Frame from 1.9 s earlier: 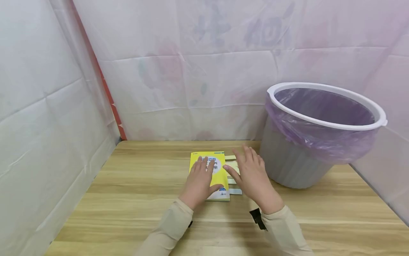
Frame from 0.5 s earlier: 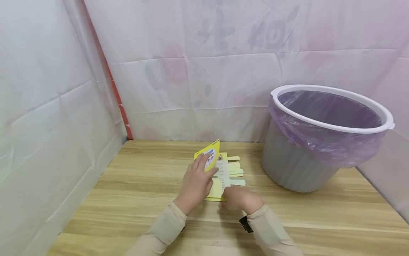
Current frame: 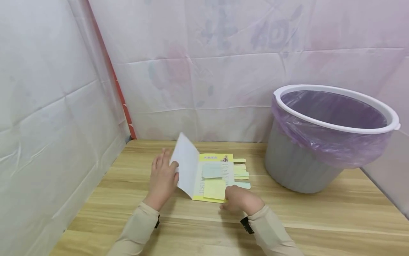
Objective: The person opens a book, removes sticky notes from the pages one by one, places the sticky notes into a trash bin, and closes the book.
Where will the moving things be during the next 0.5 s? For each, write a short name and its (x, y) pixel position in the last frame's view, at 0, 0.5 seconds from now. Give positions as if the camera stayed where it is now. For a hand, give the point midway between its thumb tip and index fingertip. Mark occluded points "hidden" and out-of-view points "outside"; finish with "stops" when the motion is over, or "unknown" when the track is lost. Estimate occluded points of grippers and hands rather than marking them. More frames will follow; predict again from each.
left hand: (183, 173) (198, 188)

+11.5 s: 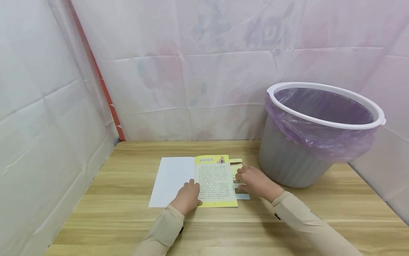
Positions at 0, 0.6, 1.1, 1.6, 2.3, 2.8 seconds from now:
pale green sticky strip: (238, 186) (236, 185) (234, 182) (237, 174) (309, 102) (312, 114)
right hand: (246, 188) (245, 189) (243, 185) (245, 176) (329, 103) (338, 105)

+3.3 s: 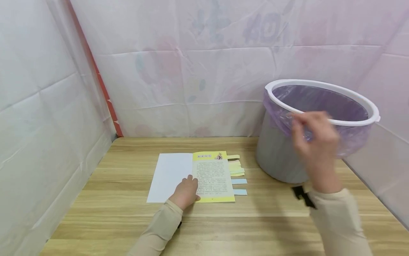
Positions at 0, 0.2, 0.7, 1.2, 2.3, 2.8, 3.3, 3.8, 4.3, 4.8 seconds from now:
left hand: (204, 195) (204, 195) (203, 195) (204, 195) (225, 206) (206, 198) unknown
right hand: (300, 119) (248, 151) (237, 164) (236, 165) (220, 173) unknown

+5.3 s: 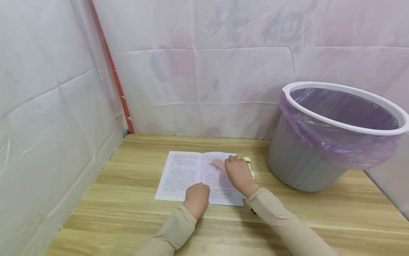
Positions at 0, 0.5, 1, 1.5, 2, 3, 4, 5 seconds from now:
pink square sticky note: (219, 164) (227, 156) (237, 141) (325, 93) (340, 113) hidden hidden hidden
blue sticky strip: (245, 196) (245, 196) (245, 196) (245, 196) (245, 196) (243, 195) (239, 192) (241, 185)
right hand: (237, 168) (247, 161) (252, 146) (345, 108) (372, 108) (255, 198) (252, 196) (253, 186)

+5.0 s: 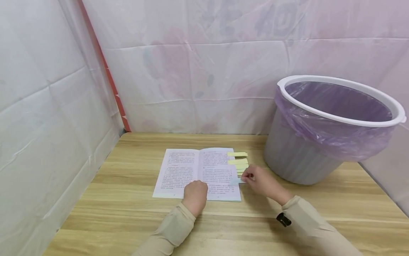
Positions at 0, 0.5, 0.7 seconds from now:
blue sticky strip: (238, 181) (295, 124) (322, 97)
right hand: (251, 181) (332, 100) (348, 94)

